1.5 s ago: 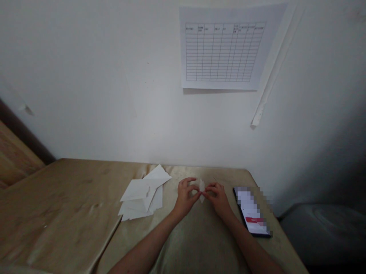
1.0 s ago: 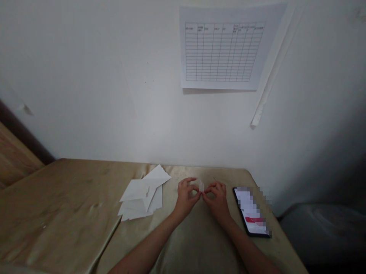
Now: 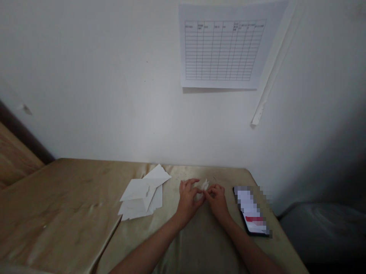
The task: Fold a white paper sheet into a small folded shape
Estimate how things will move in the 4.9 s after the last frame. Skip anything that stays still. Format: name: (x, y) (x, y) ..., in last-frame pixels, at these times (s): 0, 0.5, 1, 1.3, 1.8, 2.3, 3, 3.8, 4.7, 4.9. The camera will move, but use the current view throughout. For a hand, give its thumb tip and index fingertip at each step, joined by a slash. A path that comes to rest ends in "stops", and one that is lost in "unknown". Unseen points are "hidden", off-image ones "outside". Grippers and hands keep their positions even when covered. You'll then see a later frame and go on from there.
small folded white paper: (204, 187) (202, 189) (202, 193) (202, 195) (202, 195) (201, 192) (202, 192) (201, 194) stops
right hand: (204, 191)/(205, 196) (204, 191)/(208, 179) (205, 191)/(204, 192) (205, 191)/(204, 193) (206, 190)/(205, 192) (207, 190)/(207, 188) (209, 190)/(208, 191) (203, 193)/(203, 194) (207, 193)/(206, 195) (207, 193)/(206, 195)

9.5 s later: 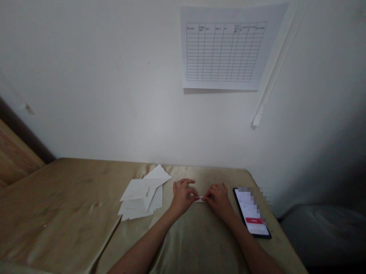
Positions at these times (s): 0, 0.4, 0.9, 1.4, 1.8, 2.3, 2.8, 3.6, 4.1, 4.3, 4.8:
small folded white paper: (201, 199) (200, 197) (201, 190) (202, 192) (203, 190) (202, 190) (203, 189) (205, 189) (204, 189) (201, 192) (201, 195)
left hand: (198, 198)/(198, 198) (196, 197)/(197, 196) (195, 191)/(195, 191) (198, 195)/(199, 194) (200, 194)/(199, 193) (199, 194)/(199, 194) (198, 195)/(199, 195) (200, 197)/(201, 195) (197, 195)/(199, 195) stops
right hand: (205, 196)/(206, 199) (207, 194)/(207, 198) (207, 193)/(204, 187) (205, 193)/(204, 193) (206, 190)/(206, 192) (204, 193)/(205, 195) (204, 195)/(205, 197) (203, 193)/(205, 197) (207, 189)/(211, 183) (205, 194)/(204, 193) (207, 192)/(206, 193)

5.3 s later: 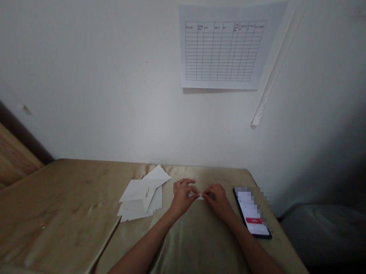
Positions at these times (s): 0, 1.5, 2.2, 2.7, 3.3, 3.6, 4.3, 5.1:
small folded white paper: (201, 196) (200, 197) (200, 196) (200, 194) (204, 187) (203, 189) (201, 192) (201, 194)

